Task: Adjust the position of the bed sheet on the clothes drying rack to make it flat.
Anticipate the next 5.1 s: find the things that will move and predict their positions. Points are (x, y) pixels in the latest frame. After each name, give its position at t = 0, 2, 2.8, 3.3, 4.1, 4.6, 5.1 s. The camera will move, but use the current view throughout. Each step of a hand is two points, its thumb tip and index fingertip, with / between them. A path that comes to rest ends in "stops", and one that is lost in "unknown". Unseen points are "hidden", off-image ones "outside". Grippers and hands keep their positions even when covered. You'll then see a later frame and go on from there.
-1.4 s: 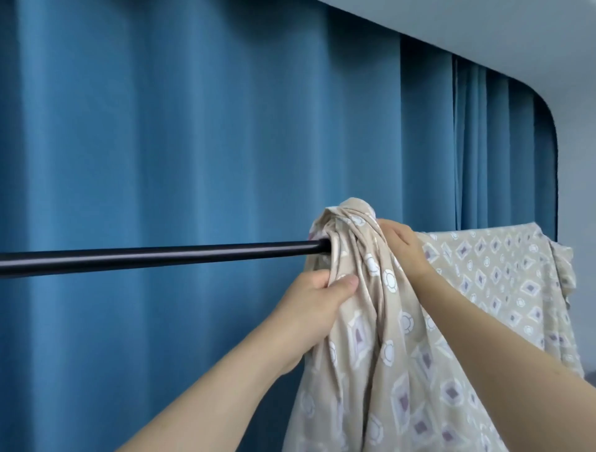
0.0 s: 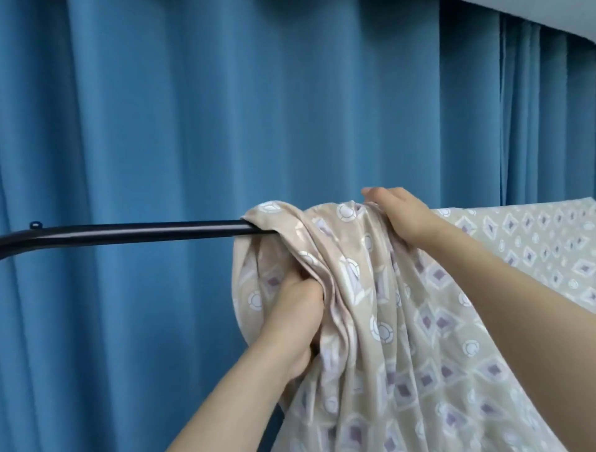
beige patterned bed sheet: (410, 336) (379, 302) (334, 269) (335, 297) (348, 302) (321, 314) (318, 311)
left hand: (326, 275)/(333, 258) (296, 162)/(292, 163) (212, 218)/(197, 246) (296, 174)/(259, 193) (245, 176)/(235, 186) (259, 198)/(237, 196) (139, 190)/(124, 212)
right hand: (361, 190)/(370, 220) (344, 162)/(347, 193) (318, 152)/(295, 140) (292, 215)/(306, 226) (311, 205)/(313, 216) (304, 208)/(305, 214) (319, 204)/(319, 213)

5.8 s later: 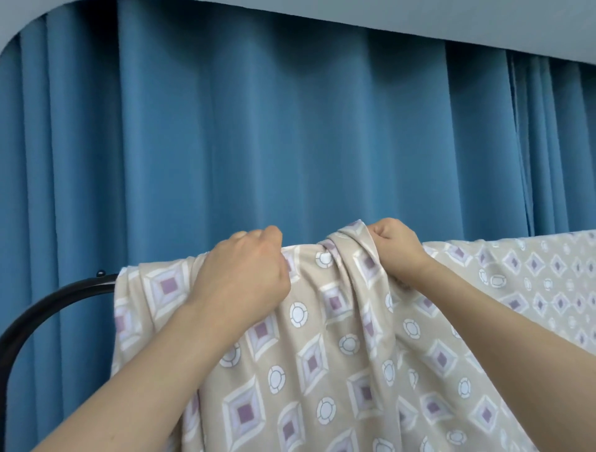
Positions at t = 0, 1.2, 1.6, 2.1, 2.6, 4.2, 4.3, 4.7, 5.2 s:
beige patterned bed sheet: (368, 345) (367, 339) (355, 317) (374, 352) (347, 357) (271, 364) (269, 362) (246, 368) (212, 300)
left hand: (273, 245)/(269, 254) (308, 219)/(297, 231) (288, 181)/(268, 206) (350, 253)/(315, 268) (271, 239)/(271, 240) unknown
right hand: (353, 229)/(385, 253) (364, 217)/(389, 237) (383, 170)/(409, 193) (347, 223)/(369, 250) (306, 231)/(325, 257) (188, 259)/(179, 272) (183, 257)/(169, 261) (207, 263)/(169, 271) (172, 149)/(182, 148)

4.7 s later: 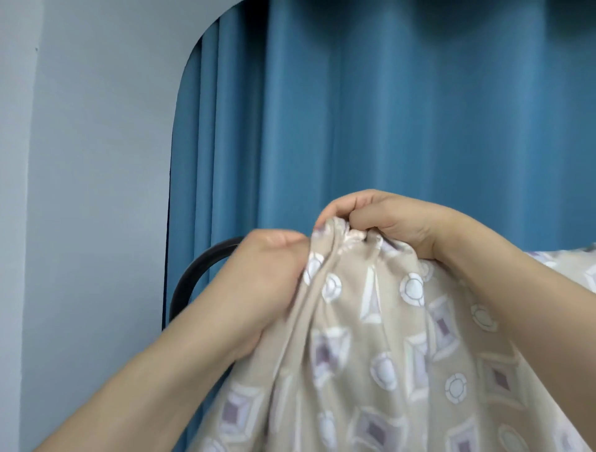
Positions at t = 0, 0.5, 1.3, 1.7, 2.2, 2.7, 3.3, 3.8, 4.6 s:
beige patterned bed sheet: (391, 349) (353, 276) (388, 283) (384, 293) (417, 305) (369, 295) (287, 308) (333, 331) (366, 334)
left hand: (340, 237)/(317, 271) (319, 148)/(312, 170) (283, 149)/(289, 155) (322, 110)/(314, 133) (337, 222)/(287, 250) (246, 83)/(246, 110) (184, 232)/(166, 237) (325, 219)/(307, 259) (293, 250)/(286, 255)
right hand: (352, 239)/(319, 241) (325, 126)/(337, 125) (382, 175)/(372, 176) (355, 218)/(349, 226) (372, 159)/(375, 149) (334, 198)/(324, 201) (268, 235)/(260, 245) (341, 243)/(340, 264) (365, 243)/(369, 264)

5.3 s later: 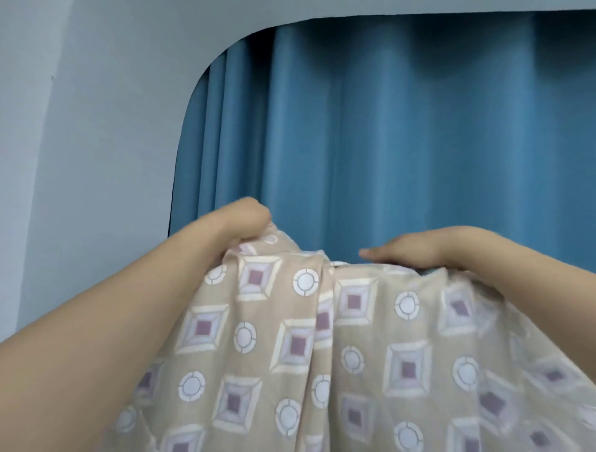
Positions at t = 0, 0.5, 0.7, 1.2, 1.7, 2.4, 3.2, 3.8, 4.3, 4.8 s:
beige patterned bed sheet: (345, 359) (325, 336) (327, 322) (340, 369) (342, 365) (357, 374) (435, 386) (532, 399) (539, 404) (516, 404)
left hand: (264, 216)/(266, 220) (201, 174)/(205, 171) (140, 128)/(141, 124) (309, 282)/(292, 293) (274, 182)/(261, 199) (295, 250)/(291, 256) (383, 235)/(366, 238) (543, 303)/(484, 293) (515, 274)/(488, 281) (460, 256)/(464, 261)
right hand: (357, 256)/(375, 285) (315, 242)/(335, 255) (372, 232)/(377, 241) (330, 279)/(340, 311) (346, 318)/(347, 328) (353, 278)/(371, 272) (469, 303)/(460, 261) outside (581, 276)/(560, 280) outside

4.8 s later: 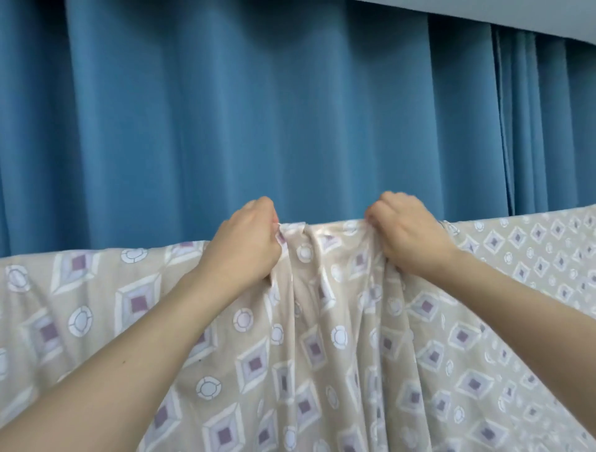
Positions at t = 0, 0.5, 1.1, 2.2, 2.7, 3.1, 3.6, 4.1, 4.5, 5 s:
beige patterned bed sheet: (321, 336) (363, 328) (438, 318) (502, 298) (522, 295) (559, 288) (582, 293) (595, 276) outside outside
left hand: (267, 220)/(271, 224) (260, 187)/(273, 195) (446, 215)/(432, 211) (493, 219)/(466, 224) (553, 217)/(519, 210) outside/(572, 204) outside outside outside outside
right hand: (388, 224)/(378, 221) (406, 253)/(414, 272) (494, 223)/(499, 213) (522, 204)/(501, 209) (586, 217)/(576, 208) outside outside outside outside outside

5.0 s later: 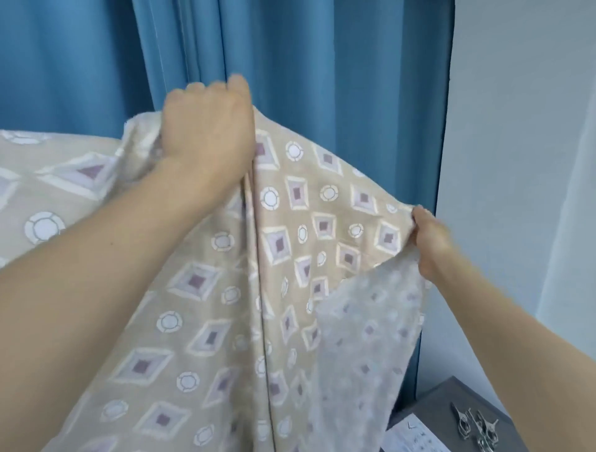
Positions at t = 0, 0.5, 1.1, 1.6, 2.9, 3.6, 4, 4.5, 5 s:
beige patterned bed sheet: (228, 284) (208, 307) (206, 295) (103, 299) outside hidden hidden hidden hidden
left hand: (235, 125)/(226, 104) (269, 175)/(260, 180) (284, 170)/(278, 179) (147, 128)/(135, 154) outside unknown
right hand: (408, 209)/(402, 218) (323, 252)/(319, 258) (389, 254)/(386, 265) (244, 181)/(259, 199) (38, 106)/(92, 163) unknown

